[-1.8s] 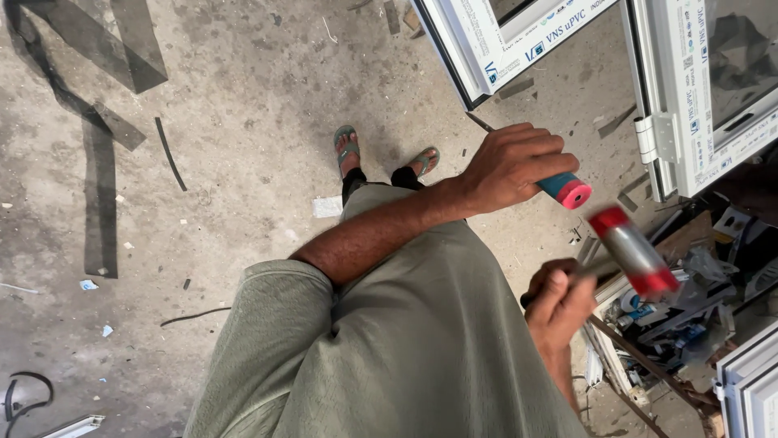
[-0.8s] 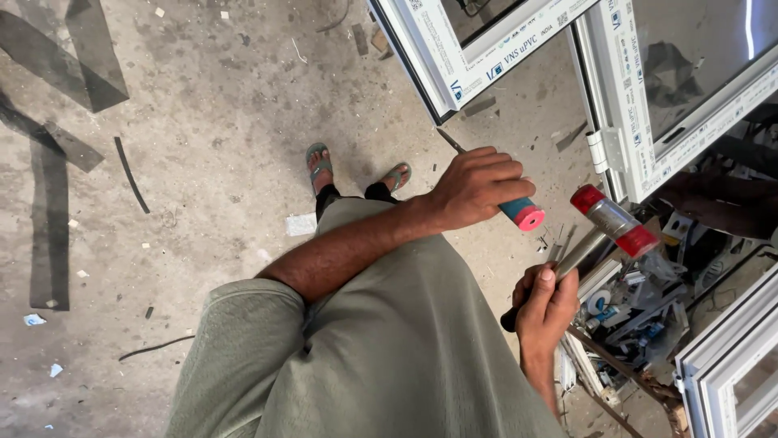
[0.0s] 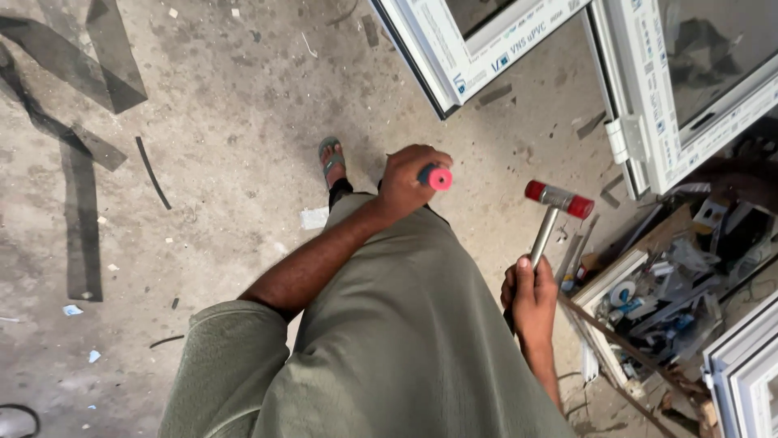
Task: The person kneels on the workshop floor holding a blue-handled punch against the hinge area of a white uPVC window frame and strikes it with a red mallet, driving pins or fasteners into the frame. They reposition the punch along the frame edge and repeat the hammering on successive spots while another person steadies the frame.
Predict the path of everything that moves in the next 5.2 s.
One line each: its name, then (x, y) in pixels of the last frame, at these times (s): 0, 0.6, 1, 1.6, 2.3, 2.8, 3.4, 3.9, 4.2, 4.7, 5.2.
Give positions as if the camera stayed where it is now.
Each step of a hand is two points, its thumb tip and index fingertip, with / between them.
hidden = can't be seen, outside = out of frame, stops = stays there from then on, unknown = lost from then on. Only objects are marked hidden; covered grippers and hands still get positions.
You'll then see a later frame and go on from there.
blue-handled punch with pink cap: (430, 176) (403, 134) (416, 155) (470, 158) (420, 149) (299, 86) outside outside outside outside outside
red-faced mallet with steel shaft: (548, 223) (516, 224) (534, 199) (584, 22) outside outside outside outside outside outside (542, 9)
left hand: (443, 174)/(448, 167) (432, 143)/(430, 125) (436, 149)/(439, 131) (485, 152)/(479, 126) (440, 137)/(436, 119) (324, 90)/(319, 57) outside outside outside outside outside
right hand: (521, 263)/(515, 275) (501, 257)/(496, 270) (518, 239)/(517, 238) (559, 104)/(568, 73) (458, 58)/(465, 11) outside outside outside outside outside (506, 2)/(510, 18)

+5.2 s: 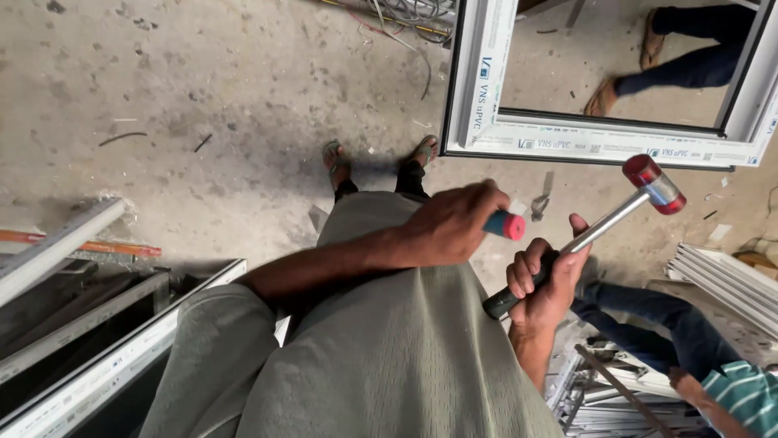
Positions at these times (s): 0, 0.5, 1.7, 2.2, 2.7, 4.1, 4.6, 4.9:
blue-handled punch with pink cap: (494, 223) (520, 209) (495, 212) (501, 316) (455, 310) (502, 221) (507, 232) (497, 248)
red-faced mallet with steel shaft: (608, 220) (616, 233) (566, 351) (592, 339) (608, 331) (578, 300) (584, 324) (629, 352)
left hand: (482, 224)/(500, 201) (524, 209)/(539, 200) (508, 208)/(505, 204) (507, 309)/(507, 311) (484, 291)/(467, 292) (513, 210)/(519, 206) (515, 219)/(516, 217) (507, 239)/(510, 240)
right hand: (580, 257)/(575, 219) (562, 269)/(582, 235) (572, 347)/(579, 341) (599, 348)/(601, 340) (553, 359)/(559, 364) (521, 320)/(533, 309) (552, 347)/(565, 338) (548, 336)/(551, 326)

